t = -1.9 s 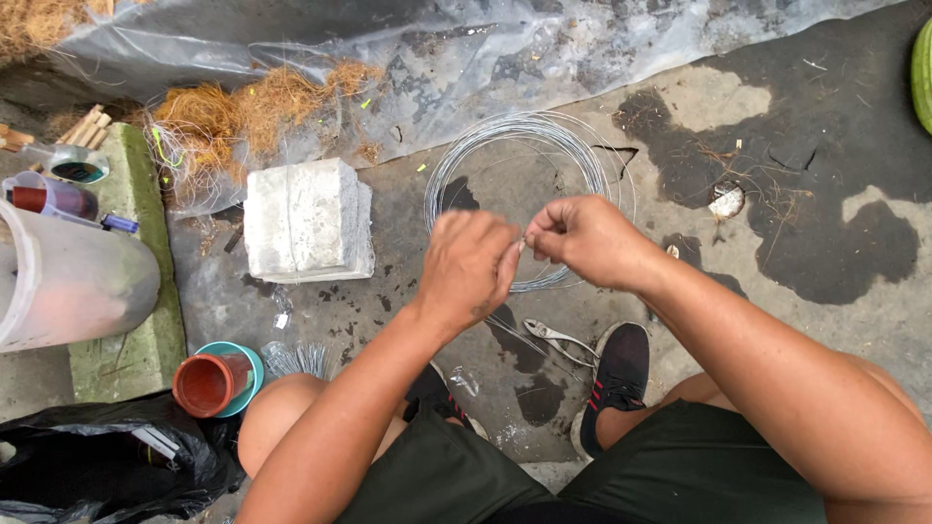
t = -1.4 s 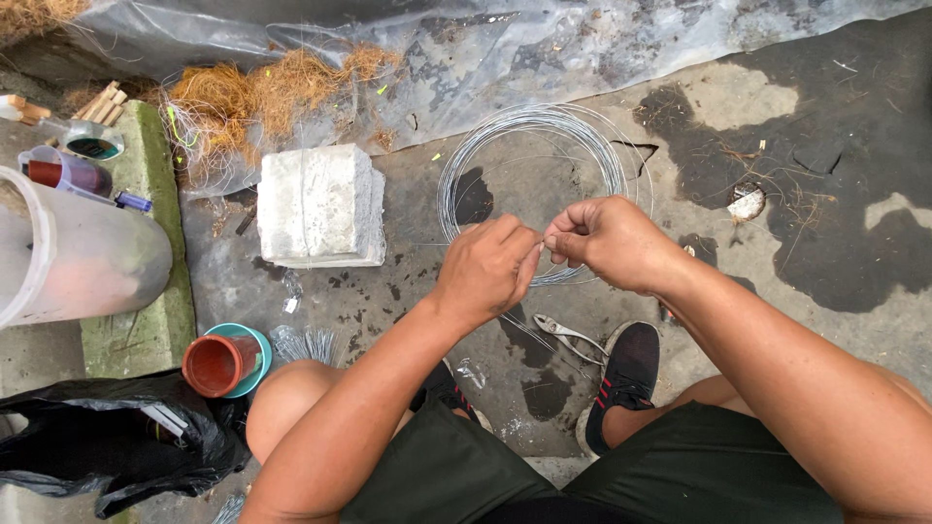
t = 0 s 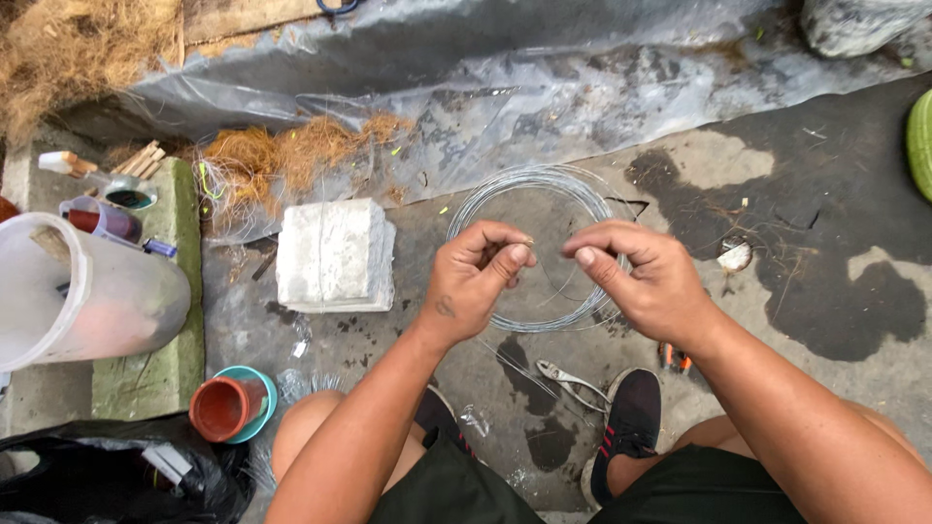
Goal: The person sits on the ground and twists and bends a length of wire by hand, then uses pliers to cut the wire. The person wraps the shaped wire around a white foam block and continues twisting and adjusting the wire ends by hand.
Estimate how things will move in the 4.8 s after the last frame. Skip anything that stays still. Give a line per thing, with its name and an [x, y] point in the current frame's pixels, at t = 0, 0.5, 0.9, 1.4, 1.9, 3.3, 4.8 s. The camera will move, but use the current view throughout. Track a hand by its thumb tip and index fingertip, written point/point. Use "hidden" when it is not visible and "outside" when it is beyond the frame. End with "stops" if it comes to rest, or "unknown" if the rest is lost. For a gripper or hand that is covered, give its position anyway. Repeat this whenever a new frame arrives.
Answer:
thin length of silver wire: [545, 262] [540, 240] [533, 261] [554, 259] [552, 265] [554, 292] [562, 298]
left hand: [519, 253]/[523, 244] [494, 240]/[507, 233] [508, 256]/[520, 240] [549, 260]/[516, 233] [553, 293]/[550, 273] [542, 302]/[547, 290] [555, 300]/[557, 309]
right hand: [579, 256]/[565, 251] [588, 245]/[588, 229] [548, 283]/[545, 270] [552, 275]/[548, 276] [571, 274]/[563, 269] [576, 282]/[570, 277] [570, 289]/[569, 300]

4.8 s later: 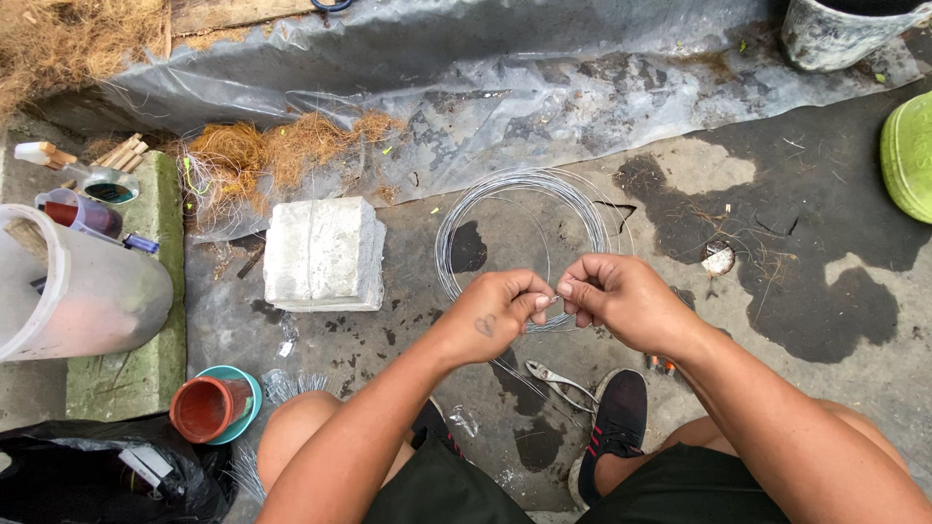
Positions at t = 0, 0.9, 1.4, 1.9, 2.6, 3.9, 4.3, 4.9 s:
thin length of silver wire: [552, 297] [550, 269] [537, 271] [539, 265] [538, 266] [522, 285] [527, 290] [520, 281]
left hand: [546, 299]/[547, 308] [539, 273]/[546, 276] [533, 270]/[535, 274] [524, 260]/[532, 273] [529, 267]/[531, 276] [524, 290]/[520, 293] [527, 300]/[526, 302] [515, 289]/[513, 291]
right hand: [560, 288]/[559, 300] [561, 259]/[557, 269] [557, 263]/[546, 271] [561, 267]/[555, 271] [556, 268]/[548, 273] [549, 279]/[538, 302] [539, 286]/[537, 296] [555, 255]/[536, 285]

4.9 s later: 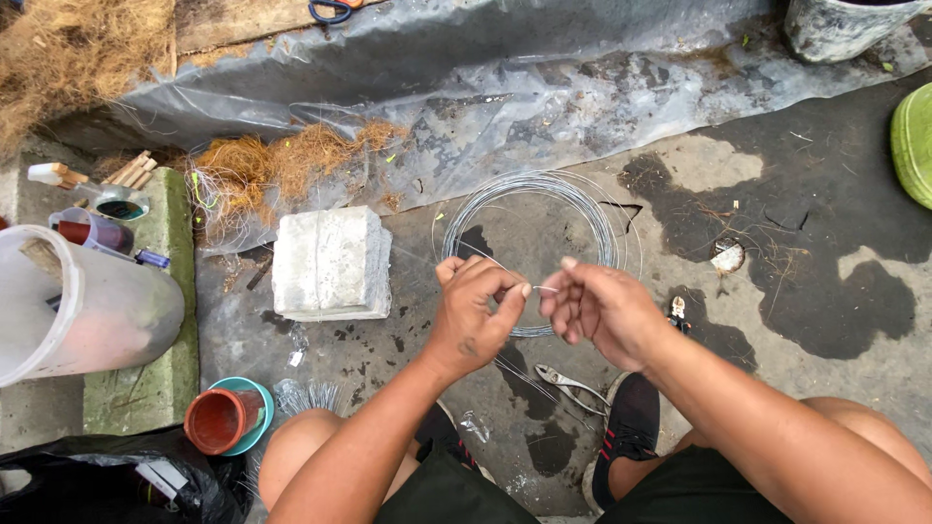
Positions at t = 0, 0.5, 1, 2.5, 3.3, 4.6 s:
thin length of silver wire: [527, 285] [523, 301] [536, 292] [567, 301] [528, 267] [471, 288]
left hand: [523, 294]/[520, 296] [539, 318]/[541, 312] [531, 295]/[530, 303] [568, 304]/[570, 314] [523, 250]/[523, 260] [407, 176]/[409, 188]
right hand: [562, 258]/[543, 289] [548, 295]/[552, 314] [549, 302]/[555, 299] [594, 304]/[599, 300] [527, 271]/[522, 259] [472, 294]/[467, 314]

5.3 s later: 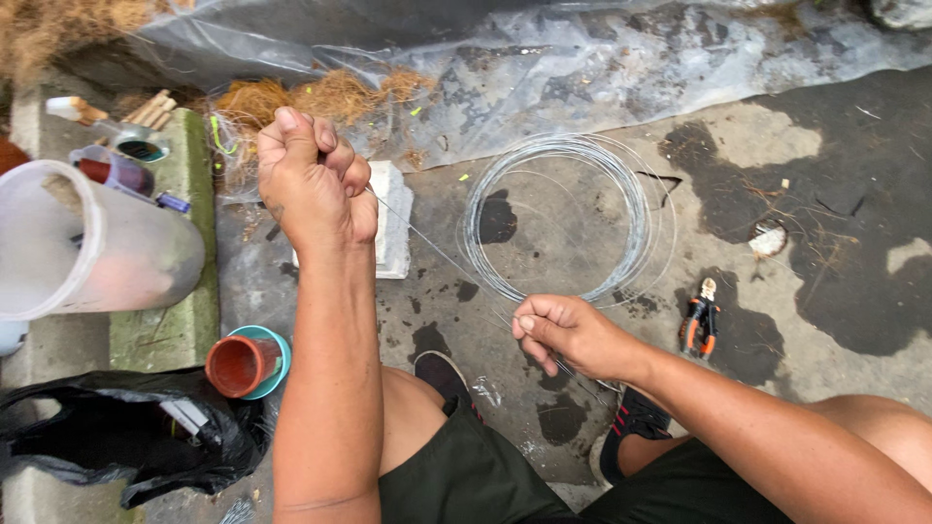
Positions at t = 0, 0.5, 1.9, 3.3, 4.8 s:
thin length of silver wire: [437, 250] [494, 232] [570, 269] [564, 242] [458, 247]
left hand: [268, 92]/[294, 114] [243, 92]/[245, 106] [559, 276]/[565, 270] [548, 246]/[547, 244] [373, 98]/[373, 106]
right hand: [497, 309]/[489, 330] [562, 262]/[568, 269] [589, 273]/[585, 265] [578, 254]/[579, 248] [494, 316]/[489, 331]

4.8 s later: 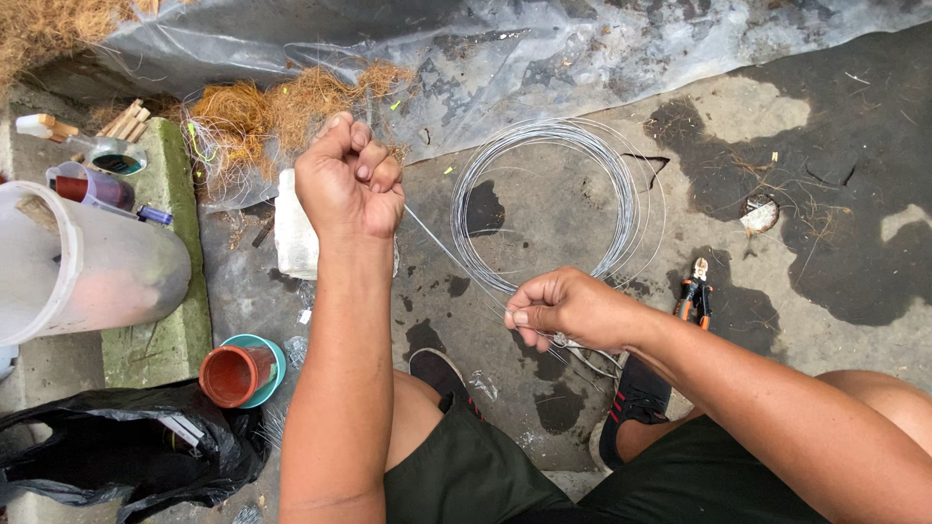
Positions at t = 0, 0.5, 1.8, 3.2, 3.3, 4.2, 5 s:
thin length of silver wire: [440, 245] [440, 256] [493, 270] [455, 284] [454, 285] [391, 259] [385, 274]
orange and black cutting pliers: [695, 295] [695, 295] [695, 295] [695, 295] [695, 295] [715, 207] [545, 283]
left hand: [342, 96]/[342, 105] [280, 97]/[284, 102] [522, 289]/[532, 280] [538, 289]/[544, 279] [534, 283]/[539, 273] [476, 243]/[479, 237] [468, 267]/[475, 257]
right hand: [480, 312]/[476, 327] [485, 310]/[484, 325] [539, 283]/[548, 291] [559, 269]/[551, 247] [616, 177]/[616, 154] [681, 165]/[671, 173] [550, 327]/[530, 293]

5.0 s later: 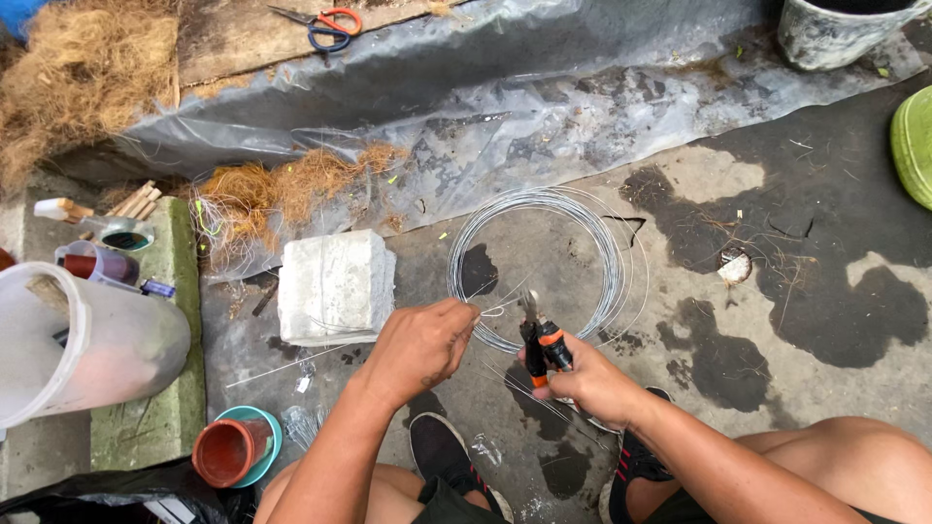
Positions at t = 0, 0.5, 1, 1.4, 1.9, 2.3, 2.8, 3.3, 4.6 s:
thin length of silver wire: [386, 338] [386, 330] [384, 330] [386, 328] [385, 328] [384, 328] [415, 319] [531, 288] [557, 279]
orange and black cutting pliers: [540, 339] [545, 333] [548, 332] [547, 331] [548, 329] [552, 327] [630, 325] [641, 399] [641, 399]
left hand: [466, 328]/[472, 317] [461, 322]/[467, 310] [463, 326]/[469, 316] [460, 324]/[467, 312] [460, 324]/[467, 312] [462, 323]/[468, 313] [477, 309]/[480, 300] [506, 278]/[521, 291] [552, 293]/[550, 286]
right hand: [548, 383]/[526, 349] [550, 377]/[528, 345] [553, 373]/[536, 348] [552, 371]/[533, 342] [552, 369]/[536, 345] [551, 367]/[538, 348] [605, 314]/[638, 328] [555, 281]/[541, 266] [566, 264]/[566, 261]

